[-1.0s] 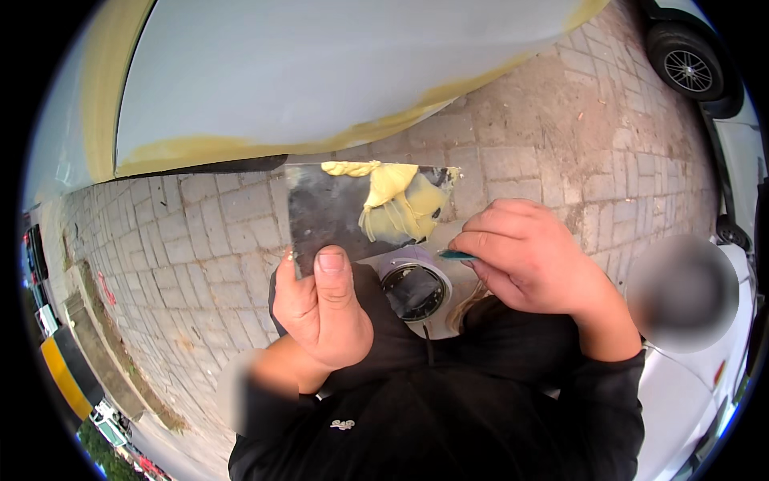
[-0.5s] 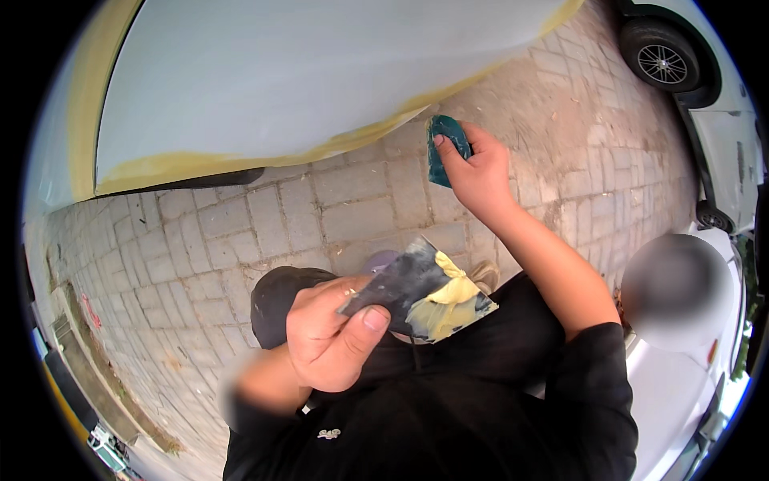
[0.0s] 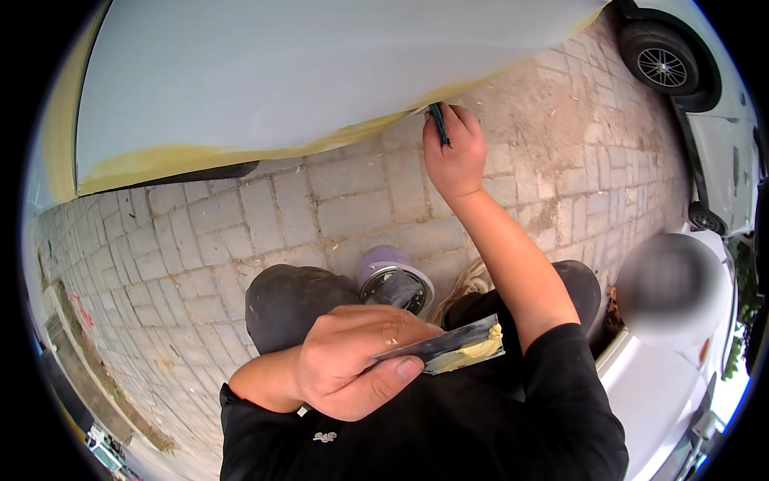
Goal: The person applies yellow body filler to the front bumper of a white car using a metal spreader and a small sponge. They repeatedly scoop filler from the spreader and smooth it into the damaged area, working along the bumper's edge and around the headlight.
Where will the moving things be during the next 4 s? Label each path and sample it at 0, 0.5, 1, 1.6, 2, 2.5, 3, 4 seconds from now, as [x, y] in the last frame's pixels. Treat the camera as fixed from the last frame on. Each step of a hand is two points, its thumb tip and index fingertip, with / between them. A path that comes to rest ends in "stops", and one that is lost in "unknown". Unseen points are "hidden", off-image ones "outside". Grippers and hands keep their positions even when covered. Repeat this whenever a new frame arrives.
metal spreader with yellow filler: [449, 348] [455, 356] [458, 357] [458, 354] [462, 348] stops
small teal applicator: [439, 123] [449, 130] [442, 112] [433, 115] [415, 124] [451, 113] [412, 131] [389, 145]
left hand: [415, 359]/[437, 335] [419, 366]/[439, 342] [422, 369]/[442, 346] [423, 369]/[446, 342] [426, 365]/[451, 334] [431, 365]/[456, 334] [434, 364]/[459, 336] [436, 361]/[455, 336]
right hand: [432, 119]/[439, 103] [443, 128]/[447, 116] [444, 116]/[442, 98] [438, 118]/[430, 104] [428, 129]/[421, 113] [446, 112]/[442, 98] [411, 132]/[408, 114] [387, 144]/[393, 128]

